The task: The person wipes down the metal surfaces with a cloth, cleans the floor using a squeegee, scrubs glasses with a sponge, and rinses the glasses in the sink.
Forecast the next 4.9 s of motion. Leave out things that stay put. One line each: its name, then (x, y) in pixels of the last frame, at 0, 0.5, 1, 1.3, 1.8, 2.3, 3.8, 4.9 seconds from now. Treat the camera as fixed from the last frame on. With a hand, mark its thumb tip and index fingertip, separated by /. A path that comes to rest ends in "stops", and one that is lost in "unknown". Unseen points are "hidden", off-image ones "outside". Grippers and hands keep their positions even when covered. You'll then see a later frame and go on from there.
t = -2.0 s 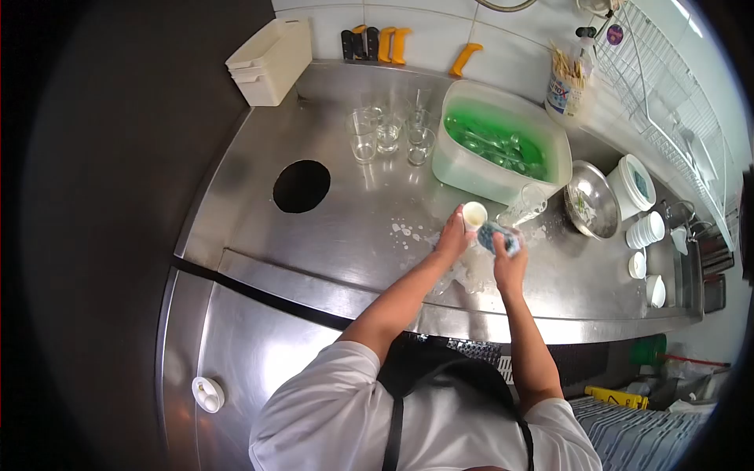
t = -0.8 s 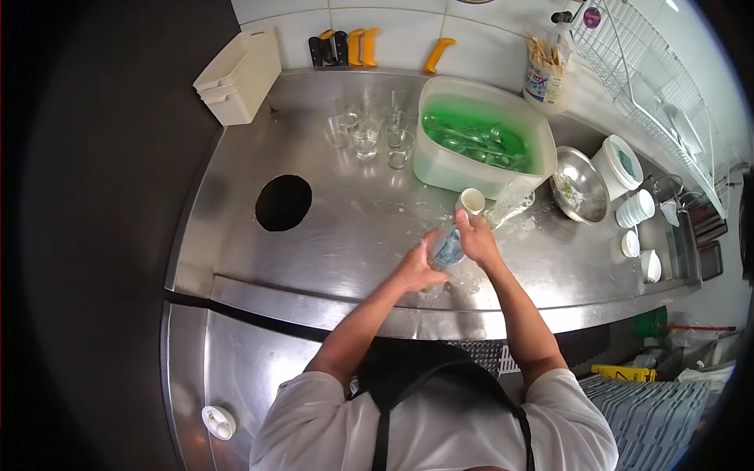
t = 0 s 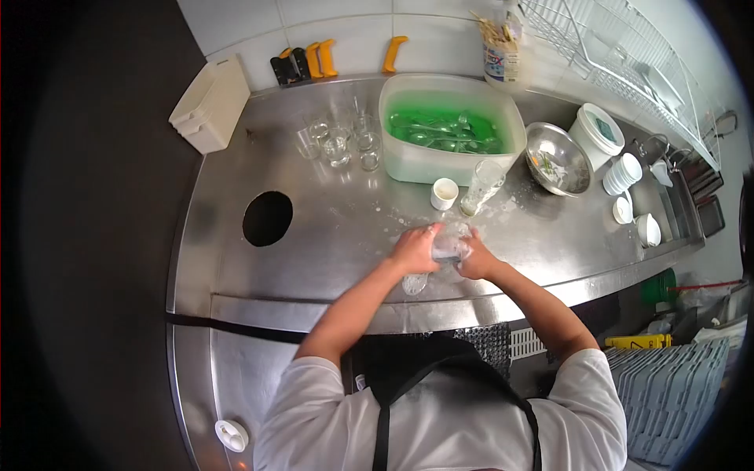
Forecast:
blue-green sponge: (450, 248) (545, 229) (527, 224) (517, 222) (524, 251) (479, 265) (433, 275) (483, 267)
tall clear glass: (448, 243) (508, 226) (516, 239) (518, 241) (515, 208) stops
clear drinking glass: (369, 152) (369, 152) (369, 152) (369, 152) (369, 152) (370, 173) (427, 273) (464, 211)
clear drinking glass: (337, 148) (337, 148) (337, 148) (337, 148) (337, 148) (337, 148) (337, 148) (354, 174)
left hand: (441, 261)/(442, 228) (504, 254)/(490, 220) (517, 262)/(502, 214) (520, 254)/(514, 218) (442, 224)/(427, 213) (381, 182)/(371, 179) (424, 291)/(426, 253) (363, 179)/(352, 179)
right hand: (451, 267)/(446, 249) (551, 226)/(558, 225) (525, 230)/(517, 227) (531, 229)/(522, 230) (516, 270)/(527, 246) (482, 275)/(481, 255) (431, 294)/(424, 283) (479, 267)/(482, 258)

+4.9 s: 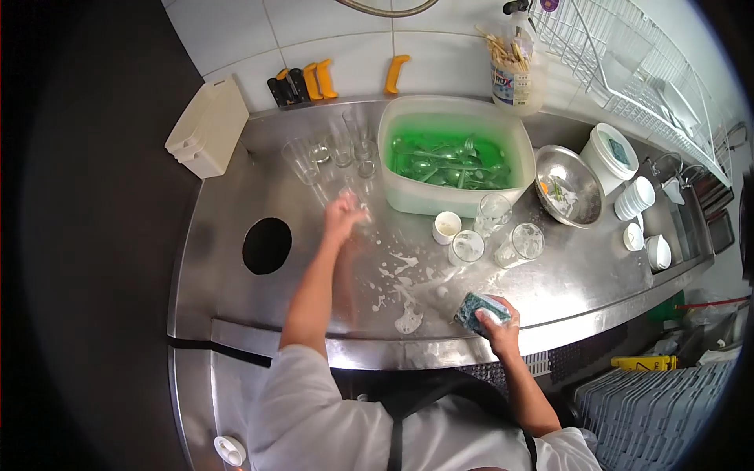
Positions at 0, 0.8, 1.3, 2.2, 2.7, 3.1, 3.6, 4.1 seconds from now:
blue-green sponge: (481, 312) (394, 290) (394, 268) (450, 309) (377, 274) (380, 297) (388, 238) (494, 307)
clear drinking glass: (352, 206) (398, 291) (393, 271) (433, 247) stops
clear drinking glass: (365, 160) (365, 160) (365, 160) (366, 191) (381, 295) (375, 298) (377, 233) (414, 222)
left hand: (362, 211)/(351, 211) (404, 310)/(388, 263) (392, 283)/(381, 248) (373, 196)/(362, 191) (388, 300)/(390, 281) (377, 310)/(365, 271) (388, 248)/(371, 222) (318, 161)/(296, 151)
right hand: (477, 313)/(481, 302) (390, 307)/(387, 292) (387, 277)/(390, 263) (457, 325)/(459, 292) (377, 275)/(382, 267) (378, 309)/(375, 306) (380, 256)/(390, 229) (492, 319)/(502, 297)

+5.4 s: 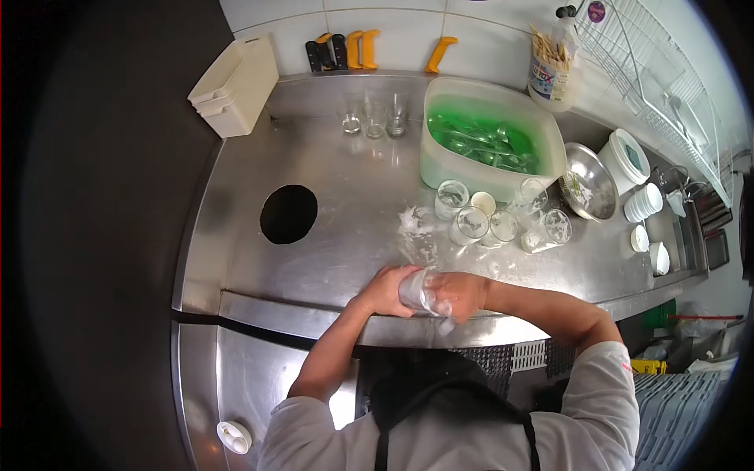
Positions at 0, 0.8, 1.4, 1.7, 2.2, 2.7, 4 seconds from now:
blue-green sponge: (424, 292) (431, 268) (500, 267) (505, 291) (501, 301) (494, 304) (500, 288)
large clear glass: (418, 291) (428, 265) (422, 215) stops
clear drinking glass: (351, 119) (351, 119) (351, 119) (351, 119) (347, 122) (388, 265) (492, 283)
left hand: (414, 310)/(421, 271) (420, 274)/(421, 244) (401, 240)/(400, 221) (353, 149)/(329, 130) (358, 132)/(337, 115) (402, 271)/(376, 244) (487, 296)/(498, 263)
right hand: (439, 317)/(437, 305) (432, 286)/(422, 272) (498, 272)/(508, 252) (510, 292)/(516, 279) (504, 303)/(513, 290) (499, 306)/(501, 290) (483, 297)/(479, 281)

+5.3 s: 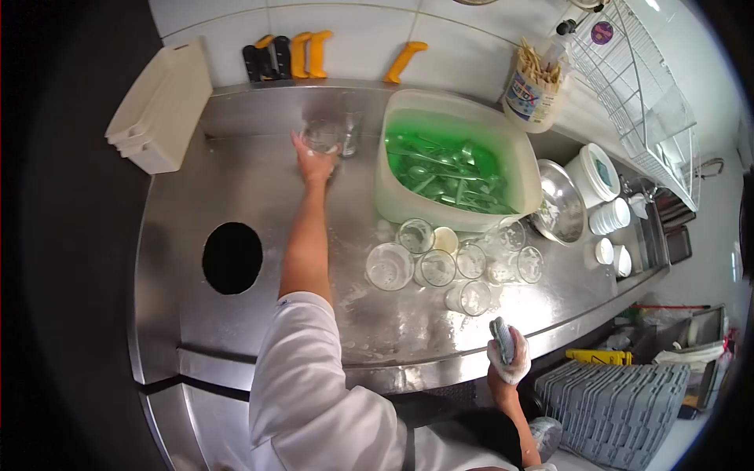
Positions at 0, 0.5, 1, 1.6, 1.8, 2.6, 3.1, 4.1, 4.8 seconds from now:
blue-green sponge: (503, 341) (499, 353) (477, 377) (438, 369) (442, 335) (492, 347) (457, 339) (369, 326) (382, 343)
clear drinking glass: (322, 139) (314, 267) (351, 326) (404, 337) (403, 332) (455, 347) (426, 352) (358, 336) (360, 326)
left hand: (335, 145)/(296, 131) (332, 278)/(303, 251) (343, 319)/(345, 312) (413, 337)/(407, 327) (411, 334)/(404, 324) (470, 356)/(462, 334) (441, 357)/(424, 335) (360, 349)/(343, 321) (364, 321)/(352, 320)
right hand: (495, 342)/(513, 330) (491, 356)/(510, 340) (467, 382)/(484, 363) (425, 377)/(433, 367) (428, 352)/(435, 333) (491, 358)/(498, 332) (452, 343)/(450, 333) (380, 337)/(371, 320) (386, 356)/(385, 332)

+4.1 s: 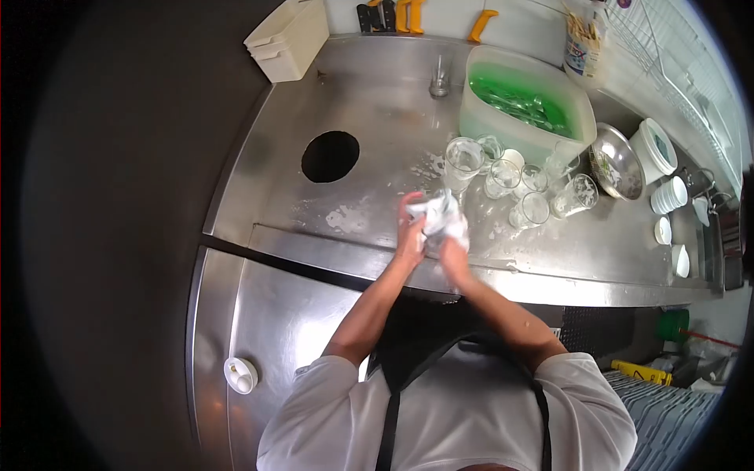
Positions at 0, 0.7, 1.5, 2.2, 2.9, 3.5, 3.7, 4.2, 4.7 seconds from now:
blue-green sponge: (439, 213) (449, 219) (464, 205) (456, 227) (462, 222) (461, 228) (472, 229) (483, 231) (498, 244)
clear drinking glass: (429, 220) (434, 215) (448, 217) (450, 228) (455, 222) (444, 199) (454, 212) (466, 212) (482, 201)
left hand: (429, 219)/(419, 195) (436, 202)/(427, 201) (458, 225)/(450, 200) (452, 242)/(459, 201) (457, 236)/(463, 205) (456, 203)/(438, 184) (462, 215)/(442, 200) (482, 228)/(452, 206) (476, 222)/(463, 194)
right hand: (448, 222)/(442, 212) (450, 230)/(453, 212) (471, 206)/(466, 201) (450, 246)/(448, 236) (449, 238)/(448, 227) (449, 234)/(460, 211) (464, 228)/(461, 216) (479, 218)/(467, 211) (508, 261)/(508, 252)

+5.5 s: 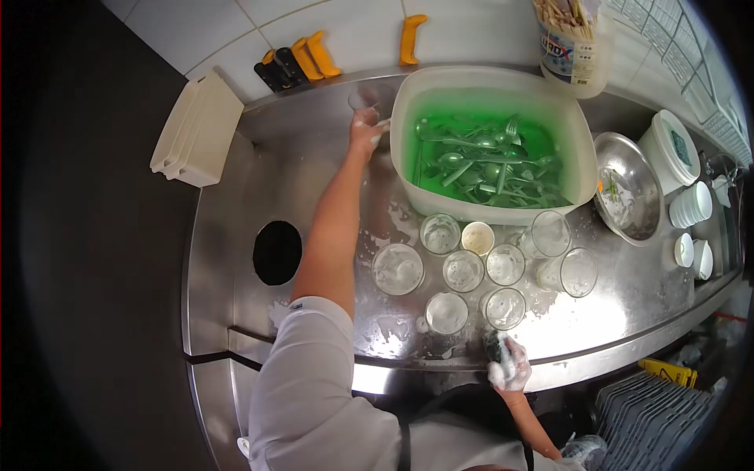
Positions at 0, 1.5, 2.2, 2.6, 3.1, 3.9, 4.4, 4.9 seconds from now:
blue-green sponge: (498, 350) (339, 249) (368, 330) (372, 295) (370, 295) (463, 150) stops
tall slim clear glass: (368, 108) (314, 337) (337, 343) (333, 331) (345, 327) (347, 299) (362, 285) (367, 291)
left hand: (388, 129)/(373, 110) (343, 322)/(355, 302) (353, 334)/(346, 310) (355, 324)/(341, 303) (368, 320)/(346, 300) (382, 312)/(369, 290) (379, 303)/(372, 283) (354, 341)/(340, 326)
right hand: (494, 361)/(503, 344) (306, 303)/(296, 282) (339, 372)/(332, 362) (356, 337)/(354, 326) (352, 336)/(350, 323) (519, 290)/(550, 253) (580, 401)/(592, 391) (614, 412)/(622, 406)

